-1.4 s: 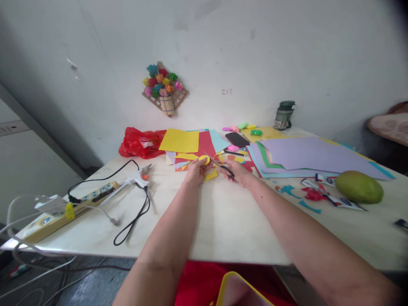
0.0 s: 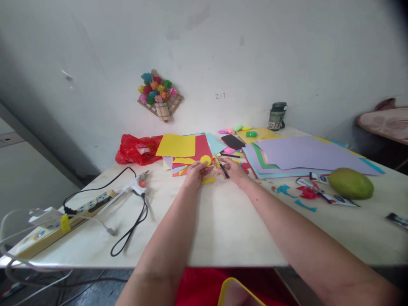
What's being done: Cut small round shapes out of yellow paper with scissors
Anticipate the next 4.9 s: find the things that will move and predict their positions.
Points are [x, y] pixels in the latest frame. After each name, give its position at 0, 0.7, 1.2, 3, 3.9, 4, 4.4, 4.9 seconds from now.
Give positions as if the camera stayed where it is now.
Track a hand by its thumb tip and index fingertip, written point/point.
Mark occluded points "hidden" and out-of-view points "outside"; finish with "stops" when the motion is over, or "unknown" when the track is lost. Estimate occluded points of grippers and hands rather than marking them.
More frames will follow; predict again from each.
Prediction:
small yellow paper piece: [206, 161] [214, 165] [207, 164] [207, 172] stops
left hand: [208, 162]/[202, 165] [215, 165]/[213, 167] [209, 163]/[206, 167] [208, 168]/[209, 171] [209, 169]/[207, 173] stops
right hand: [213, 169]/[215, 159] [216, 168]/[219, 160] [213, 170]/[218, 168] unknown

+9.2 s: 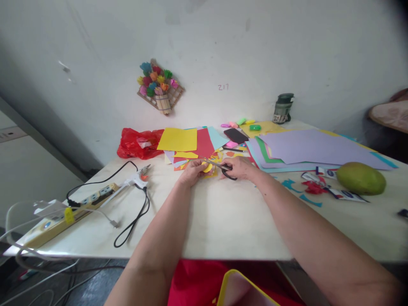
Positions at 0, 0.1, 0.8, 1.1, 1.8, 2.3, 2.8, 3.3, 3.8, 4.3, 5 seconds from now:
small yellow paper piece: [207, 167] [207, 166] [207, 167] [208, 168] [207, 167] [207, 166] [209, 159] [215, 161] [212, 165] [203, 158] [199, 156]
left hand: [209, 164]/[208, 167] [210, 164]/[209, 167] [210, 164]/[208, 166] [210, 165]/[210, 168] [209, 165]/[208, 168] [209, 163]/[209, 166] [206, 157]/[207, 160] [210, 158]/[212, 161] [212, 165]/[208, 166] [203, 157]/[198, 160] [204, 156]/[196, 159]
right hand: [220, 176]/[220, 169] [220, 176]/[220, 169] [220, 176]/[220, 168] [220, 176]/[218, 168] [221, 176]/[219, 168] [220, 171]/[223, 167] [217, 166]/[219, 160] [214, 161]/[217, 155] [215, 165]/[216, 156] [212, 165]/[218, 168] [210, 168]/[216, 170]

